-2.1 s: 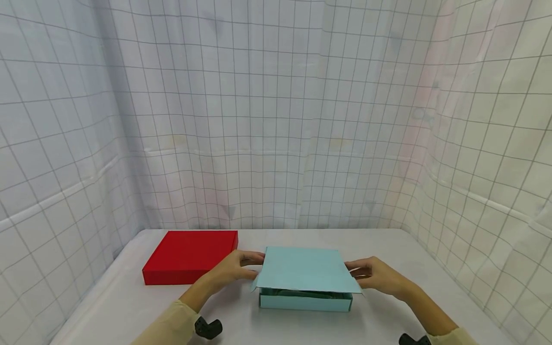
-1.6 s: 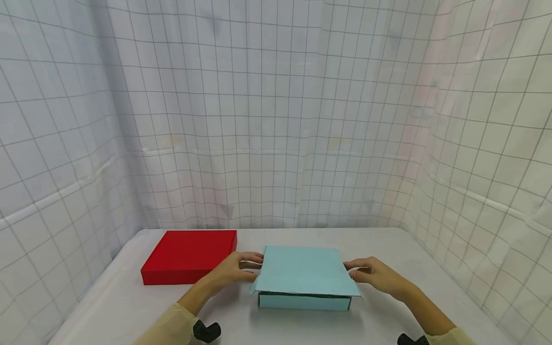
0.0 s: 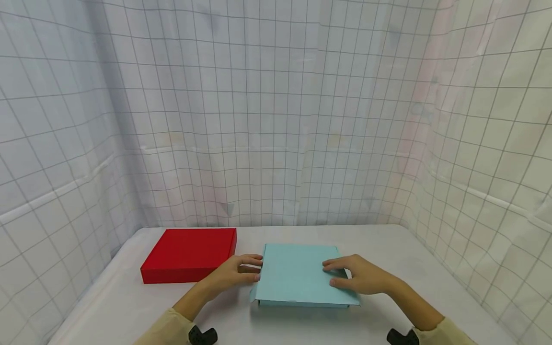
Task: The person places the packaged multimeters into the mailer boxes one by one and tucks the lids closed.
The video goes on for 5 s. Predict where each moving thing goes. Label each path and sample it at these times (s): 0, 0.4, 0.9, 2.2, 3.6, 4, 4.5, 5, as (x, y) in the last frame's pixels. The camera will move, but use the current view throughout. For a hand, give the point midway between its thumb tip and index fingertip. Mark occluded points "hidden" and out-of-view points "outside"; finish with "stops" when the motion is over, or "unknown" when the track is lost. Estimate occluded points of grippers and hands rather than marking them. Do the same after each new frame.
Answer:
left hand: (254, 268) (252, 268) (250, 278) (256, 280) (251, 295) stops
right hand: (317, 275) (316, 278) (316, 280) (314, 284) (315, 285) (315, 285) (315, 286) (324, 286)

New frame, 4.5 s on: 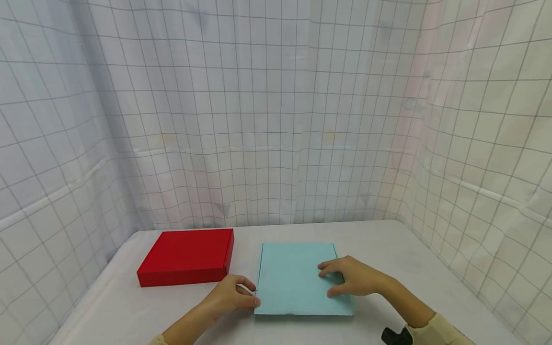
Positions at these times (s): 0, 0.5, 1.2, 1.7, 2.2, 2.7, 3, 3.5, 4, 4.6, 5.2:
right hand: (313, 284) (321, 284) (338, 285) (343, 300) (341, 298) (340, 302) (339, 302) (340, 300) (338, 300) (329, 292) (329, 293)

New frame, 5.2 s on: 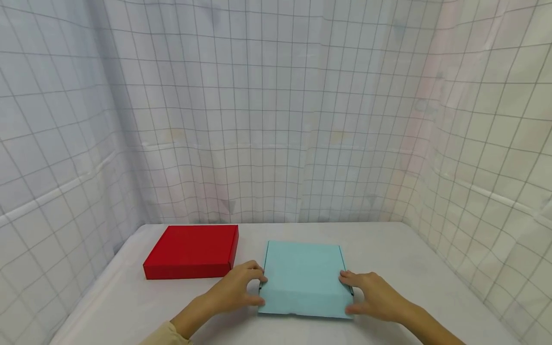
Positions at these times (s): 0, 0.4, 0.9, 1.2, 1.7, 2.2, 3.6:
light blue mailer box: (304, 277) (305, 277) (305, 277) (305, 276) (305, 275) (305, 274) (301, 259)
left hand: (258, 293) (258, 291) (259, 292) (258, 292) (257, 292) (259, 291) (260, 271)
right hand: (332, 293) (333, 293) (333, 293) (333, 293) (332, 292) (332, 290) (327, 270)

